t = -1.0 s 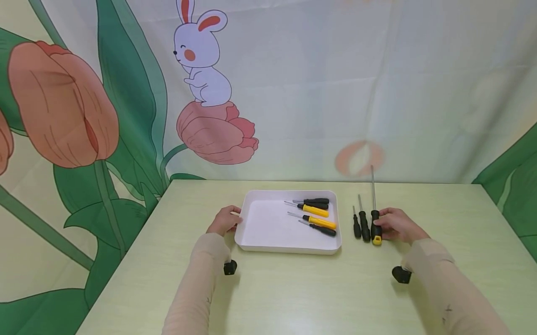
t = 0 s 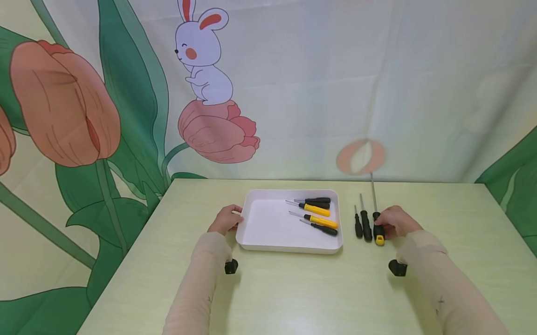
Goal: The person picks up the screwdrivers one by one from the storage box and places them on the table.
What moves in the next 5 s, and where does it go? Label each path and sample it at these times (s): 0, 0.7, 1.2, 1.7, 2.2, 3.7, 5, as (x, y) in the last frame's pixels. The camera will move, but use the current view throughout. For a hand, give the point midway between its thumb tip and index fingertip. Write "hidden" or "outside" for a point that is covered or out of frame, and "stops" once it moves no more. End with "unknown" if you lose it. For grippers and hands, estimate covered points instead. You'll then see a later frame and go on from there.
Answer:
right hand: (359, 217) (359, 218) (359, 217) (362, 214) (376, 204) (336, 189) (306, 217)

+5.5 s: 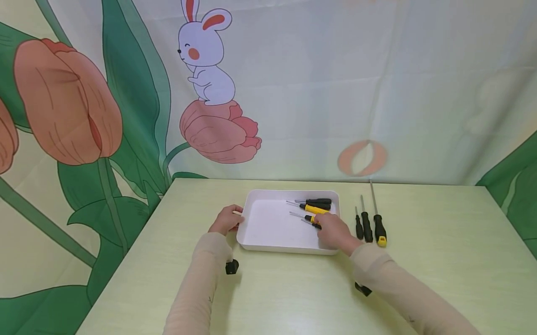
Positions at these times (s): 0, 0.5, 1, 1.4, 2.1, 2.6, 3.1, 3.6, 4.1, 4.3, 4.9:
small black screwdriver: (317, 226) (316, 226) (315, 226) (316, 230) (315, 233) (316, 234) (316, 227) (326, 218) (341, 211) (347, 211) (365, 210)
right hand: (306, 221) (306, 221) (306, 221) (305, 225) (303, 225) (301, 223) (303, 219) (312, 210) (326, 204) (331, 203) (347, 203)

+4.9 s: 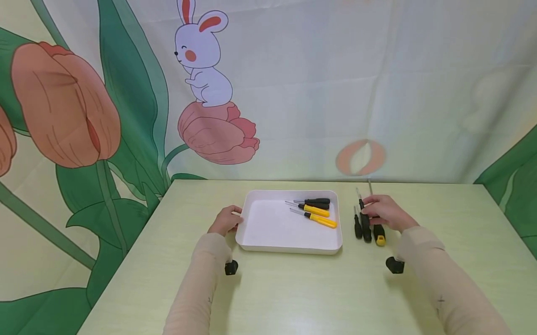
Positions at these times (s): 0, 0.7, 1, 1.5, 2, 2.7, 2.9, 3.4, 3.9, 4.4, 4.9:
small black screwdriver: (363, 209) (377, 211) (383, 214) (387, 219) (387, 222) stops
right hand: (345, 202) (358, 205) (362, 206) (366, 212) (367, 216) (368, 217) (368, 218) (367, 218) (368, 218) (376, 214) (372, 206)

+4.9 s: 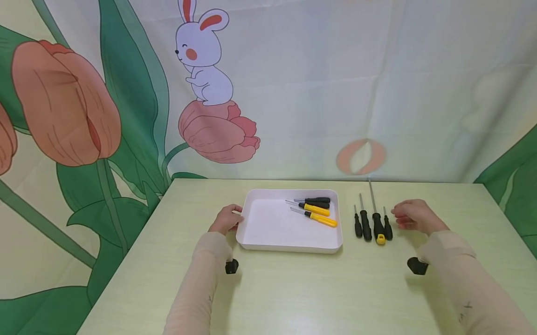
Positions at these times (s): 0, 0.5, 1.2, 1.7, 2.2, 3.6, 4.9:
right hand: (372, 205) (361, 201) (339, 200) (323, 202) (309, 206) (304, 212) (302, 212)

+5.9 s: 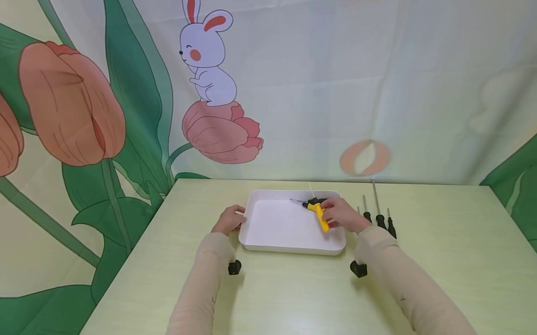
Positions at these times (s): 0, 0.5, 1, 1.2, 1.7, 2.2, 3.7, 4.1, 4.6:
yellow screwdriver with black collar: (320, 211) (328, 207) (341, 203) (348, 201) (365, 203) (380, 205) (401, 223) stops
right hand: (309, 207) (317, 205) (329, 201) (334, 201) (348, 201) (362, 203) (381, 220) stops

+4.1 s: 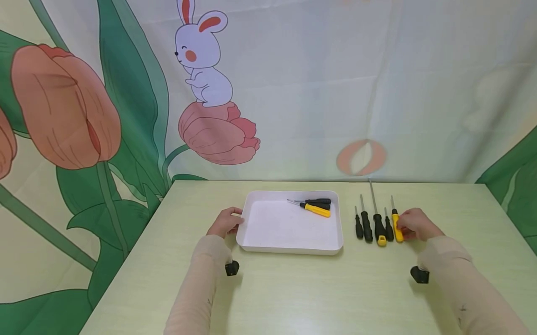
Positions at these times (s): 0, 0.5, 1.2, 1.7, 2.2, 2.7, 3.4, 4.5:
right hand: (378, 218) (379, 218) (380, 218) (380, 218) (386, 219) (390, 216) (376, 204) (339, 198)

